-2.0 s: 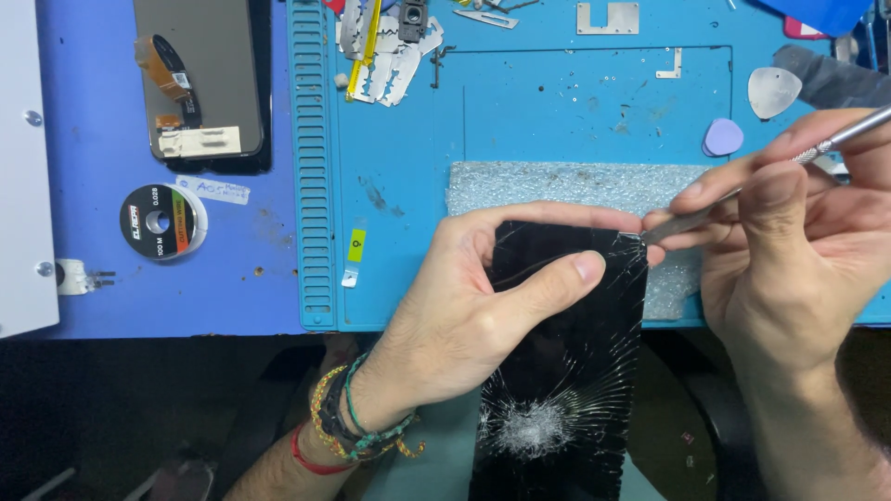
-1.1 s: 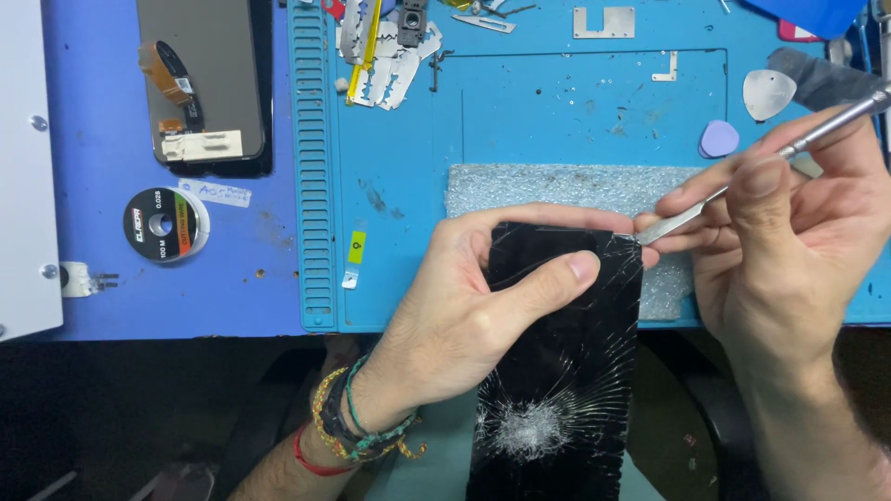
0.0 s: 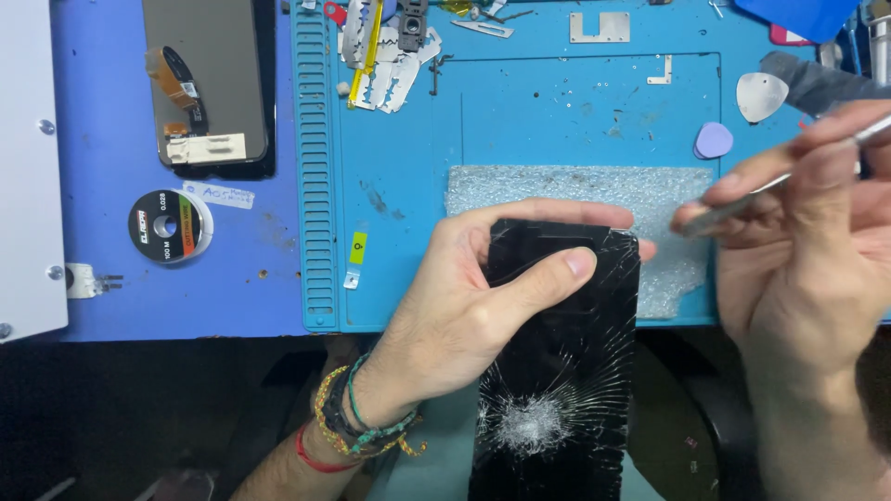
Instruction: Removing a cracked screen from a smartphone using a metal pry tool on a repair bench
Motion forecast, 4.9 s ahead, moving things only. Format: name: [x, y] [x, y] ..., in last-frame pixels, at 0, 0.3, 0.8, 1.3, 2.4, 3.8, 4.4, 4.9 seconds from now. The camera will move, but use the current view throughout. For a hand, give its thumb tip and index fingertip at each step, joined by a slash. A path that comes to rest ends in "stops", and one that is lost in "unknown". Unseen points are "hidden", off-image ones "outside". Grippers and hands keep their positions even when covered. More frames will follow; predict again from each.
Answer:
cracked black phone screen: [555, 370] [573, 374] [586, 373] [567, 377] [560, 361] stops
metal pry tool: [835, 149] outside [881, 439] [871, 240] [764, 154] [761, 141] [764, 142] [764, 134]
left hand: [596, 259]/[635, 226] [621, 260]/[651, 226] [631, 260]/[652, 226] [613, 265]/[644, 232] [602, 257]/[634, 226] stops
right hand: [837, 151]/[807, 136] outside/[868, 241] [795, 394]/[821, 367] outside/[886, 214] [773, 146]/[739, 145] [754, 141]/[728, 135] [766, 143]/[740, 133] [759, 143]/[732, 137]

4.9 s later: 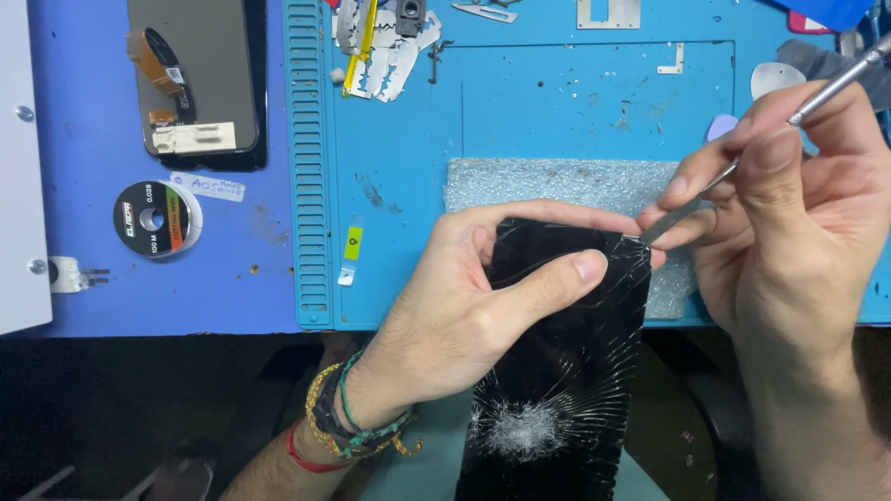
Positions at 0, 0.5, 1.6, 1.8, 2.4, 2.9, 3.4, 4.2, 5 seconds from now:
cracked black phone screen: [555, 374] [555, 378] [557, 375] [557, 376] [557, 376] [553, 378] [553, 380] [555, 377] [543, 396]
metal pry tool: [780, 129] [778, 127] [773, 134] [771, 135] [758, 127] [753, 125] [747, 124] [807, 122] hidden
left hand: [603, 263]/[634, 232] [606, 266]/[636, 234] [603, 264]/[630, 230] [603, 264]/[628, 230] [599, 266]/[627, 231] [601, 267]/[627, 237] [606, 266]/[627, 237] [607, 267]/[640, 243] [604, 287]/[526, 320]
right hand: [775, 139]/[745, 132] [767, 138]/[729, 138] [759, 138]/[736, 135] [758, 139]/[735, 135] [736, 129]/[713, 139] [729, 131]/[704, 142] [724, 131]/[696, 143] [825, 112]/[773, 116] [790, 121]/[741, 110]

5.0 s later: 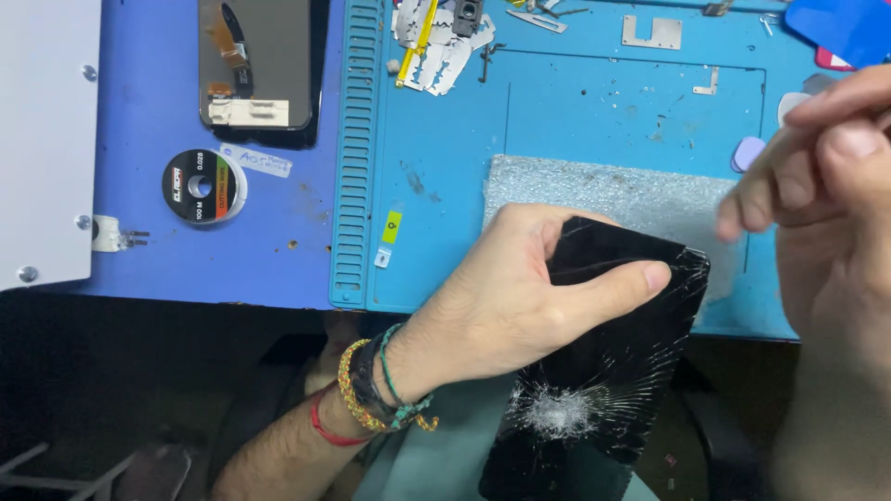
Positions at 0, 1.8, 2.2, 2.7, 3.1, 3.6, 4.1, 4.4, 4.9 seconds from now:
cracked black phone screen: [599, 370] [556, 173] [574, 251] [567, 190] [587, 214] [582, 231] [580, 245] [571, 246] [574, 239]
metal pry tool: hidden outside [811, 198] outside outside outside [880, 205] [870, 210] [867, 206]
left hand: [665, 272]/[585, 299] [664, 303]/[679, 246] outside/[815, 120] [732, 232]/[697, 113] [745, 255]/[706, 151] [724, 269]/[686, 172] [707, 283]/[681, 199] [699, 284]/[679, 196] [700, 282]/[675, 194]
right hand: [835, 138]/[787, 126] [841, 210]/[827, 203] [722, 253]/[718, 236] outside outside [886, 170]/outside [859, 196]/[864, 174] [862, 201]/[850, 186] [861, 197]/[852, 183]

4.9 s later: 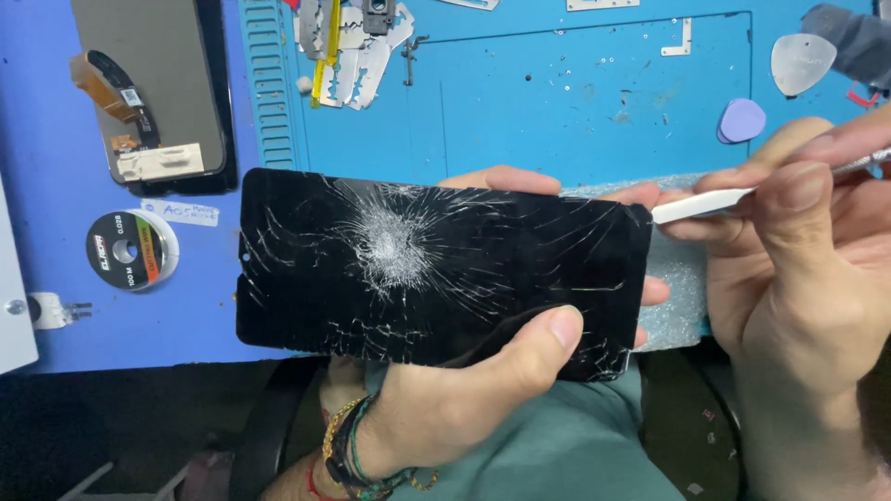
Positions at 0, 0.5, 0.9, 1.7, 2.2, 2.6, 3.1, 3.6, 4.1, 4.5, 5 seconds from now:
cracked black phone screen: [444, 277] [450, 277] [448, 263] [453, 252] [460, 244] [472, 242] stops
metal pry tool: [816, 174] [815, 164] [812, 164] [812, 160] [830, 165] [821, 167] [822, 166] [837, 205] [811, 186] [797, 183] [792, 187]
left hand: [574, 317]/[558, 208] [577, 318]/[569, 187] [568, 312]/[573, 175] [567, 309]/[637, 297] [587, 304]/[606, 193] [590, 297]/[561, 182] [586, 299]/[565, 185] [582, 297]/[567, 191] [579, 291]/[564, 177] [582, 293]/[563, 178] [582, 295]/[552, 180]
right hand: [804, 167]/[801, 147] [783, 164]/[785, 141] [781, 161]/[792, 148] [784, 158]/[785, 144] [801, 168]/[780, 153] [787, 172]/[757, 143] [792, 168]/[804, 122] outside/[793, 200] [844, 181]/[833, 123] [811, 176]/[805, 143] [797, 185]/[791, 148]

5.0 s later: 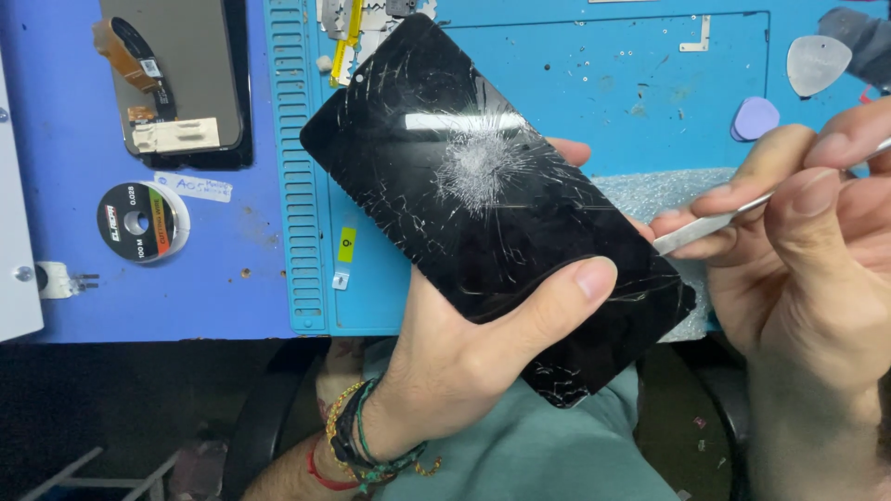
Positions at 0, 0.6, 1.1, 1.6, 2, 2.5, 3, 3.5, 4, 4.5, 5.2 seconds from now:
cracked black phone screen: [498, 213] [498, 212] [496, 214] [497, 212] [494, 211] [493, 213] [516, 217] [523, 219] [537, 224] [546, 237] [565, 256]
metal pry tool: [810, 180] [809, 175] [809, 174] [815, 181] [810, 184] [809, 183] [810, 180] [806, 177] [810, 173] [837, 180] [848, 187]
left hand: [606, 270]/[577, 160] [604, 270]/[581, 161] [604, 269]/[584, 163] [604, 269]/[592, 172] [604, 270]/[584, 167] [603, 270]/[578, 173] [622, 290]/[609, 191] [627, 296]/[616, 183] [634, 310]/[623, 190] [675, 361]/[648, 204] [604, 261]/[599, 187]
right hand: [816, 177]/[810, 142] [807, 170]/[807, 144] [815, 167]/[803, 154] [827, 170]/[811, 144] [820, 175]/[810, 148] [812, 175]/[799, 150] [824, 171]/[801, 140] [812, 170]/[784, 140] [808, 167]/[763, 145] outside/[839, 134] outside/[820, 182]

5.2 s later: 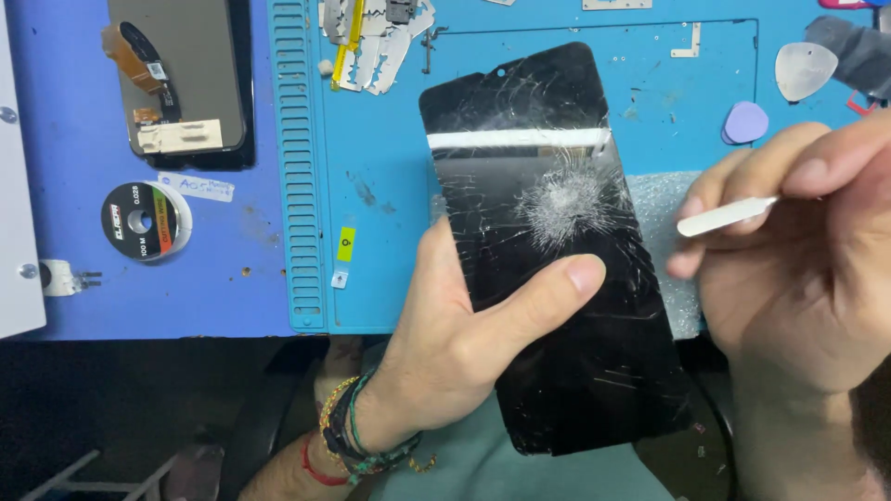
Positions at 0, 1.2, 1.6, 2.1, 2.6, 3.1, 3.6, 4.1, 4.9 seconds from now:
cracked black phone screen: [555, 255] [554, 244] [553, 246] [554, 249] [555, 250] [558, 253] [554, 250] [554, 254] [554, 273]
metal pry tool: [828, 189] [799, 179] [795, 182] [796, 179] [800, 175] [797, 178] [798, 176] [801, 173] outside
left hand: [592, 259]/[589, 189] [594, 255]/[595, 191] [594, 256]/[592, 191] [596, 253]/[590, 180] [595, 257]/[592, 185] [597, 262]/[591, 184] [598, 261]/[591, 182] [598, 263]/[592, 189] [613, 288]/[607, 227]
right hand: [878, 161]/[803, 185] [827, 176]/[784, 151] [831, 176]/[789, 151] [825, 175]/[787, 149] [827, 171]/[787, 145] [816, 176]/[775, 153] [827, 171]/[790, 143] [820, 166]/[786, 142] outside

